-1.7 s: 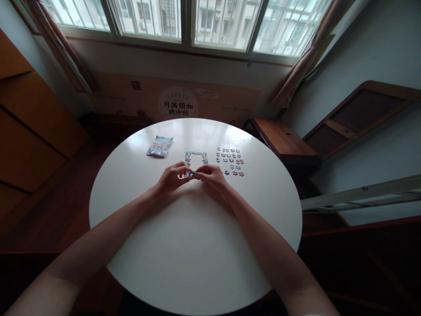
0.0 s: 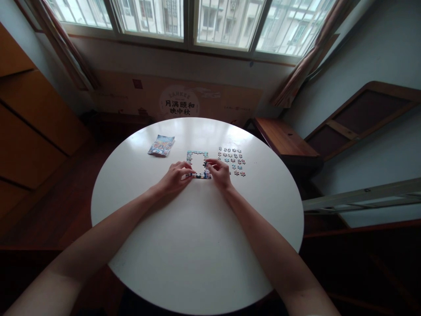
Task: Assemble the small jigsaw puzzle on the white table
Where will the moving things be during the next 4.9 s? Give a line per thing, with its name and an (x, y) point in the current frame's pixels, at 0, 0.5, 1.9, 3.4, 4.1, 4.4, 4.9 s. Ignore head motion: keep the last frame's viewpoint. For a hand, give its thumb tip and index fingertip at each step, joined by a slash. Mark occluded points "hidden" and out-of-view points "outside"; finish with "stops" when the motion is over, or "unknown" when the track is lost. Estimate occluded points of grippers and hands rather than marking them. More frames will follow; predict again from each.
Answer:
partly assembled jigsaw puzzle: (198, 165) (198, 165) (196, 170) (195, 171) (195, 172) stops
small jigsaw piece: (205, 164) (203, 166) (196, 176) (194, 180) hidden hidden hidden
left hand: (192, 177)/(196, 175) (193, 179)/(195, 178) (190, 184)/(192, 182) (187, 171)/(191, 165) (186, 170)/(189, 169) (186, 171)/(188, 170) (187, 173)/(187, 167)
right hand: (207, 163)/(205, 161) (205, 166)/(203, 164) (197, 175)/(196, 175) (205, 168)/(201, 167) stops

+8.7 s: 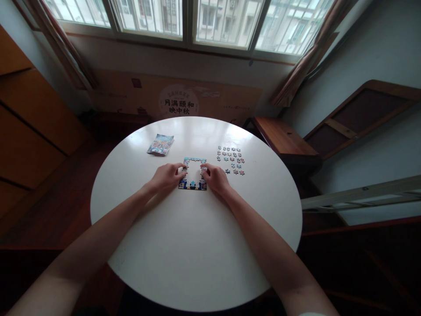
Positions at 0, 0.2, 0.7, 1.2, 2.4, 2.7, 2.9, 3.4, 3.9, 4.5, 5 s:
left hand: (186, 172)/(186, 168) (186, 172)/(186, 168) (186, 173)/(186, 168) (186, 172)/(186, 168) (186, 172)/(178, 177) stops
right hand: (204, 171)/(200, 166) (203, 171)/(200, 166) (204, 171)/(200, 166) (204, 171)/(200, 166) (204, 171)/(200, 166) (204, 171)/(200, 166) (204, 171)/(200, 166) (209, 165)/(204, 161) (220, 162)/(219, 160) (222, 162)/(224, 163) (224, 163)/(223, 163)

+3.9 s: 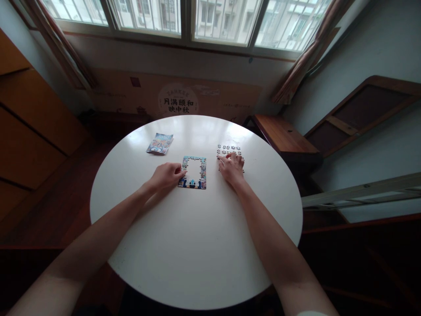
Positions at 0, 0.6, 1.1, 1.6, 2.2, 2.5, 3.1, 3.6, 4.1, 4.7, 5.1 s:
dark blue jigsaw piece: (227, 170) (227, 170) (227, 170) (227, 170) (227, 170) (227, 170) (227, 170) (228, 170) (211, 170) (198, 177) (197, 178)
left hand: (185, 172)/(177, 176) (185, 171)/(177, 176) (185, 171)/(177, 176) (185, 171)/(177, 176) (185, 171)/(177, 176) (185, 171)/(177, 176) (185, 171)/(177, 176) (185, 171)/(177, 176) (187, 170)/(178, 176) (188, 187)/(190, 171) (186, 187)/(187, 168)
right hand: (220, 160)/(219, 158) (222, 161)/(224, 162) (224, 161)/(223, 162) (234, 156)/(232, 156) (234, 161)/(232, 161) (232, 164)/(232, 164) (229, 170)/(228, 169) (228, 172)/(228, 169) (211, 169)/(211, 168) (200, 175)/(197, 174) (200, 176)/(197, 176)

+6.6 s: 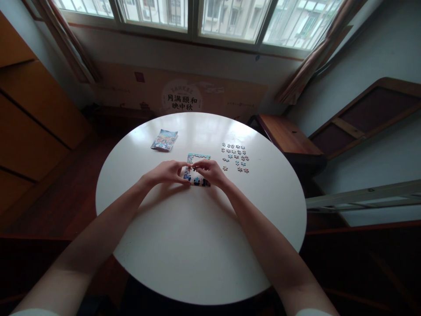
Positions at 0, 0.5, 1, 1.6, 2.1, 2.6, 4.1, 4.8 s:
dark blue jigsaw piece: (195, 169) (192, 173) (192, 174) (194, 171) (195, 171) (192, 174) (206, 166) (205, 166)
left hand: (188, 183)/(192, 168) (189, 184)/(192, 169) (189, 184)/(192, 170) (190, 184)/(192, 169) (189, 185)/(191, 168) (189, 184)/(191, 169) (187, 174)/(188, 164) (187, 174)/(187, 165)
right hand: (196, 169)/(192, 167) (193, 172)/(190, 171) (193, 174)/(188, 173) (195, 171)/(191, 170) (195, 172)/(192, 172) (193, 175)/(190, 176) (205, 164)/(203, 166) (205, 164)/(203, 166)

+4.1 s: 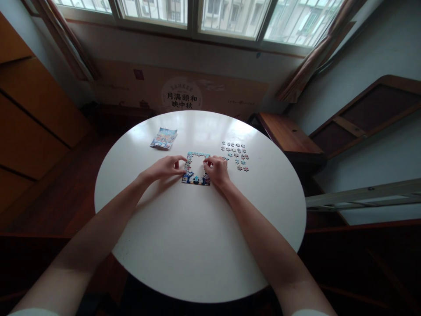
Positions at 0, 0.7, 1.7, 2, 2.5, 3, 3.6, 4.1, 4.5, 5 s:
dark blue jigsaw piece: (205, 164) (205, 164) (192, 173) (192, 173) (190, 173) (194, 166) (194, 168) (194, 169) stops
left hand: (186, 172)/(188, 163) (186, 173)/(187, 164) (189, 179)/(187, 174) (189, 179)/(187, 175) (191, 179)/(186, 177) (190, 179)/(186, 171) (187, 178)/(180, 172) stops
right hand: (205, 163)/(203, 165) (205, 163)/(202, 165) (193, 171)/(191, 172) (192, 170)/(191, 172) (189, 173)/(192, 172) (195, 166)/(191, 165) (195, 167)/(192, 165) (195, 168)/(193, 168) stops

